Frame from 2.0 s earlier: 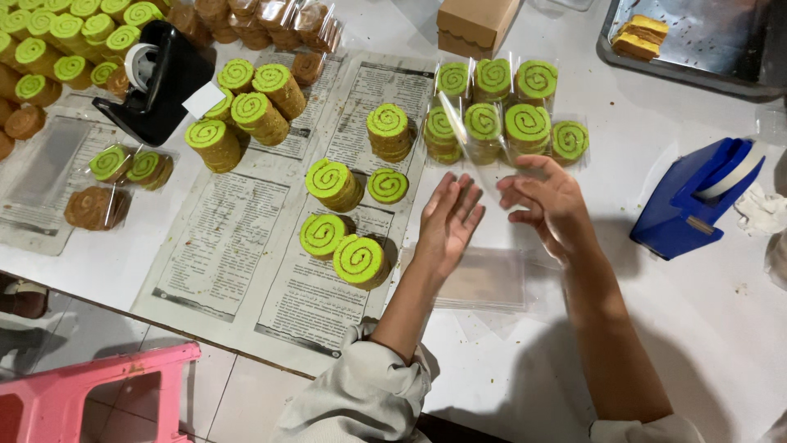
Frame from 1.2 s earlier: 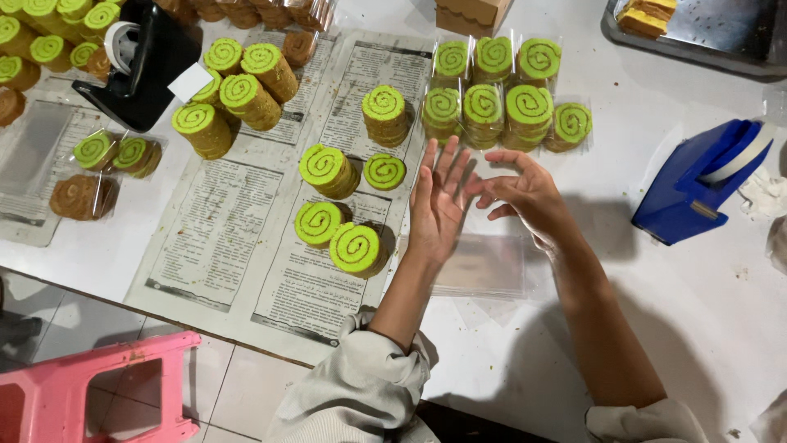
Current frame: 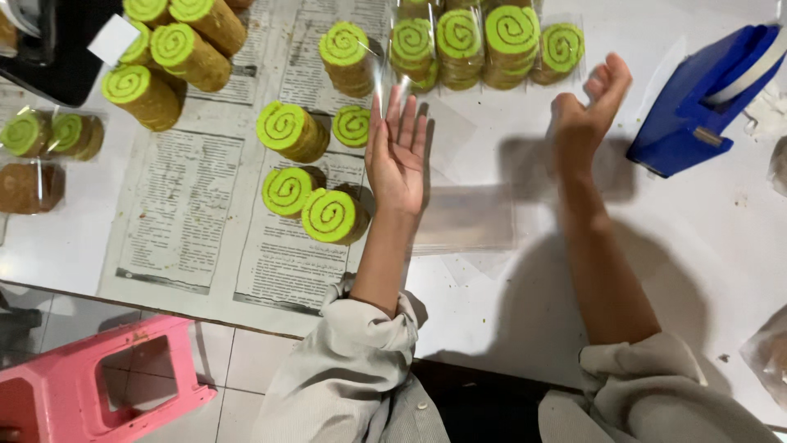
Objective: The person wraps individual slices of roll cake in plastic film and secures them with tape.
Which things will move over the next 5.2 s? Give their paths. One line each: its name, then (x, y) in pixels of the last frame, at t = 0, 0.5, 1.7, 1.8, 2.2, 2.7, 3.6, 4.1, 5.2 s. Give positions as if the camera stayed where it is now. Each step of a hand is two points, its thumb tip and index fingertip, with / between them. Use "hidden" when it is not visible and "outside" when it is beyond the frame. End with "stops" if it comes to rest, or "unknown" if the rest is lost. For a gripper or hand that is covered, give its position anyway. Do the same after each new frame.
clear plastic wrapper: (398, 108) (363, 136) (307, 131) (314, 126) (377, 123) (428, 128) (465, 136) (448, 135) (456, 155)
green spiral roll cake slice: (353, 126) (353, 126) (345, 134) (361, 139) (455, 156) (476, 127) (467, 131) (444, 132) (453, 154)
left hand: (381, 122)/(376, 95) (365, 136)/(356, 113) (323, 156)/(286, 120) (329, 154)/(296, 119) (360, 136)/(345, 102) (404, 127)/(406, 95) (433, 127)/(446, 96) (439, 129)/(432, 91) (459, 139)/(465, 121)
right hand: (568, 102)/(606, 59) (571, 106)/(571, 59) (356, 150)/(346, 108) (363, 155)/(354, 112) (452, 177)/(454, 122) (470, 153)/(494, 86) (469, 158)/(480, 93) (462, 155)/(477, 88) (464, 162)/(452, 153)

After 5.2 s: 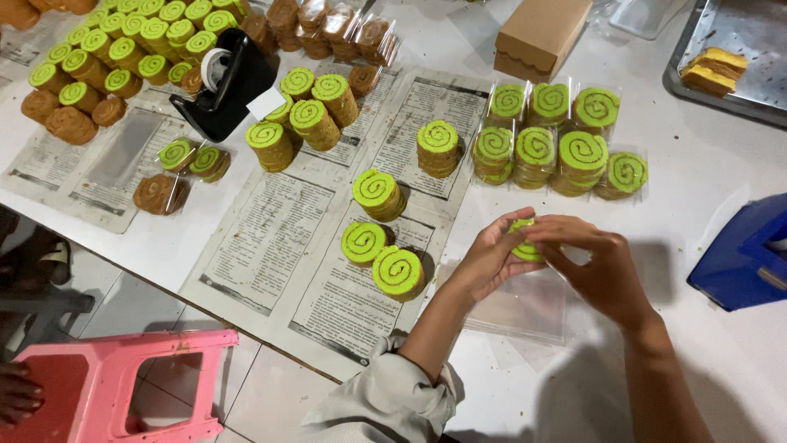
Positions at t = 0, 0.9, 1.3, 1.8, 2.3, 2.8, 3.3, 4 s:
clear plastic wrapper: (525, 241) (528, 240) (531, 239) (532, 236) (536, 226) (535, 219) (531, 220) (529, 224)
green spiral roll cake slice: (526, 240) (528, 239) (532, 237) (534, 233) (536, 225) (535, 218) stops
left hand: (529, 229)/(535, 214) (522, 228)/(528, 213) (523, 227)/(540, 213) (517, 214)/(549, 216) (524, 233)/(536, 212) (523, 234)/(532, 203) (525, 229)/(530, 205) (518, 231)/(523, 200)
right hand: (534, 248)/(526, 239) (537, 261)/(530, 247) (542, 260)/(539, 254) (540, 256)/(537, 236) (545, 251)/(555, 202) (551, 242)/(572, 189) (540, 246)/(572, 187) (543, 243)/(545, 219)

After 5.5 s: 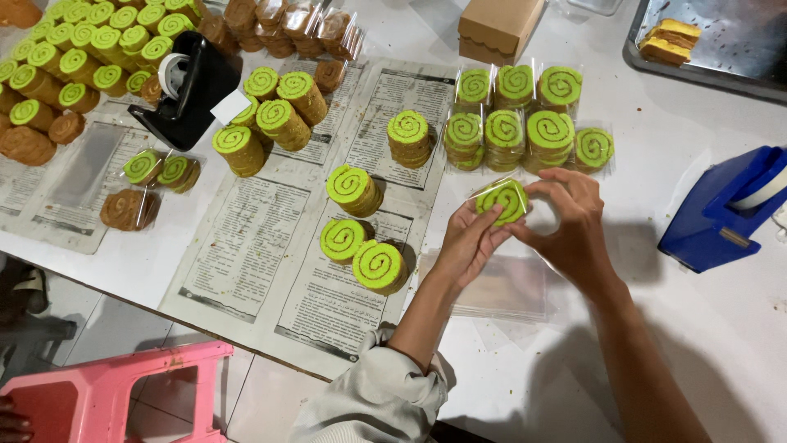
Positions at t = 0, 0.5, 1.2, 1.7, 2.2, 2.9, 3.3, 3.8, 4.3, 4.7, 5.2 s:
clear plastic wrapper: (502, 203) (490, 196) (510, 212) (520, 204) (518, 202) (511, 206) (504, 199) (508, 205) (514, 206) (511, 202) (508, 200)
green spiral roll cake slice: (502, 202) (488, 195) (507, 208) (516, 201) (520, 199) (510, 206) (503, 200) (508, 205) (514, 206) (511, 202) (508, 200)
left hand: (500, 205)/(502, 189) (486, 202)/(491, 187) (504, 213)/(509, 195) (497, 210)/(519, 196) (503, 208)/(512, 192) (501, 208)/(508, 191) (494, 202)/(499, 186) (506, 214)/(501, 184) (501, 213)/(502, 187) (501, 212)/(496, 182) (506, 209)/(494, 180)
right hand: (509, 228)/(528, 194) (496, 259)/(511, 184) (519, 224)/(517, 224) (520, 213)/(524, 211) (518, 207)/(524, 203) (528, 199)/(528, 179) (548, 187)/(546, 171) (517, 202)/(520, 183) (521, 203)/(517, 183) (535, 193)/(530, 181) (522, 199)/(522, 181)

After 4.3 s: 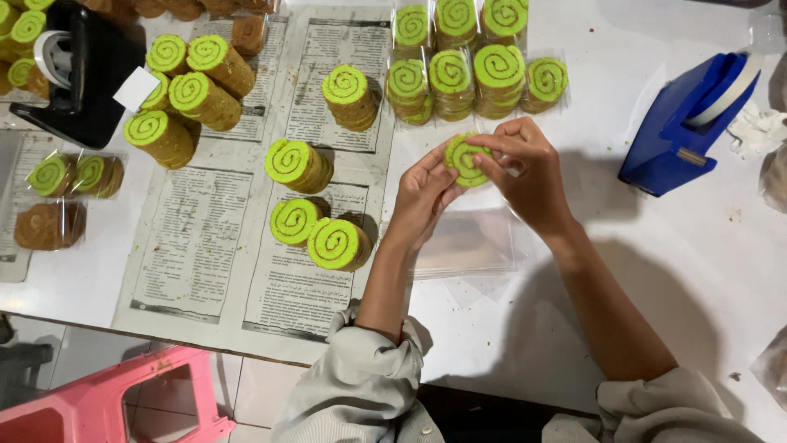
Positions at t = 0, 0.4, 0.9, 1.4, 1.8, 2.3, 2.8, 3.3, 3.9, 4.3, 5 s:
left hand: (457, 171)/(457, 141) (458, 170)/(449, 137) (462, 166)/(447, 135) (469, 172)/(450, 138) (467, 169)/(457, 139) (456, 163)/(453, 136) (455, 163)/(450, 139) (457, 162)/(450, 137) (450, 158)/(441, 137) (451, 161)/(442, 139) (461, 166)/(452, 135)
right hand: (476, 158)/(469, 136) (490, 145)/(483, 132) (477, 154)/(474, 133) (481, 153)/(476, 133) (479, 155)/(475, 135) (478, 154)/(473, 133) (476, 154)/(470, 134) (472, 161)/(468, 137) (481, 152)/(496, 112) (476, 151)/(482, 138) (471, 159)/(474, 131)

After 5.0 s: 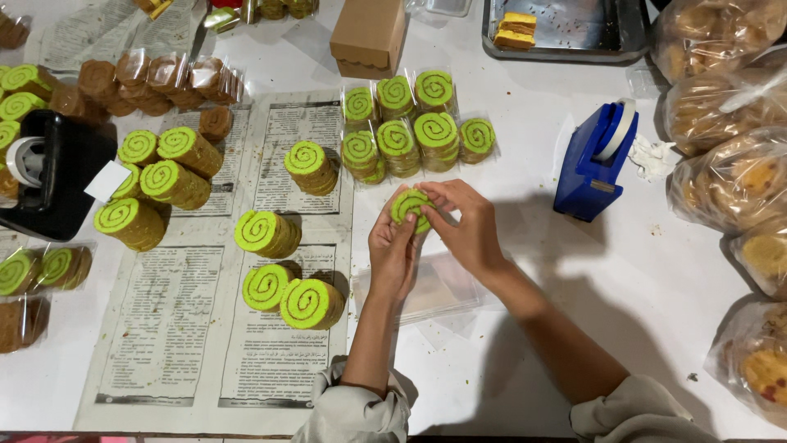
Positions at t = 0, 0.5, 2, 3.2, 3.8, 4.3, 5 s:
clear plastic wrapper: (413, 212) (413, 215) (408, 216) (469, 217) (468, 217) (454, 215) (431, 214)
green spiral roll cake slice: (413, 212) (413, 215) (408, 216) (467, 218) (465, 218) (451, 216) (431, 214)
blue tape dispenser: (595, 161) (595, 161) (595, 161) (586, 184) (590, 188) (567, 152) (565, 155)
left hand: (414, 216)/(403, 190) (418, 216)/(407, 188) (390, 207)/(402, 201) (467, 208)/(471, 198) (466, 210)/(469, 200) (451, 208)/(454, 197) (429, 208)/(427, 193)
right hand: (420, 209)/(418, 185) (422, 208)/(420, 193) (409, 239)/(404, 217) (593, 206)/(668, 166) (576, 214)/(678, 192) (543, 174)/(626, 172) (440, 217)/(434, 205)

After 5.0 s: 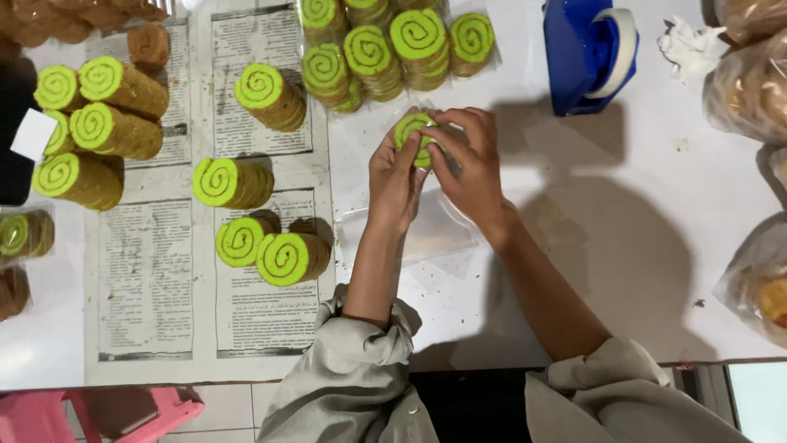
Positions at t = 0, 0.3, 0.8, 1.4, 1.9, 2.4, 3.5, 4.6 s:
clear plastic wrapper: (419, 139) (429, 135) (427, 133) (435, 131) (440, 137) (436, 138) (450, 137) (436, 137)
green spiral roll cake slice: (419, 139) (429, 136) (427, 134) (432, 133) (438, 139) (435, 141) (448, 141) (434, 140)
blue tape dispenser: (588, 52) (588, 52) (588, 52) (588, 52) (588, 52) (588, 52) (606, 59) (602, 73)
left hand: (417, 132)/(415, 111) (420, 134)/(420, 112) (416, 132)/(417, 110) (424, 132)/(421, 115) (430, 136)/(430, 121) (427, 138)/(427, 126) (442, 134)/(447, 130) (428, 134)/(431, 128)
right hand: (430, 142)/(421, 128) (437, 135)/(432, 120) (440, 137)/(438, 115) (514, 114)/(524, 105) (529, 146)/(599, 103) (572, 124)/(598, 93) (605, 106)/(681, 30) (576, 86)/(581, 87)

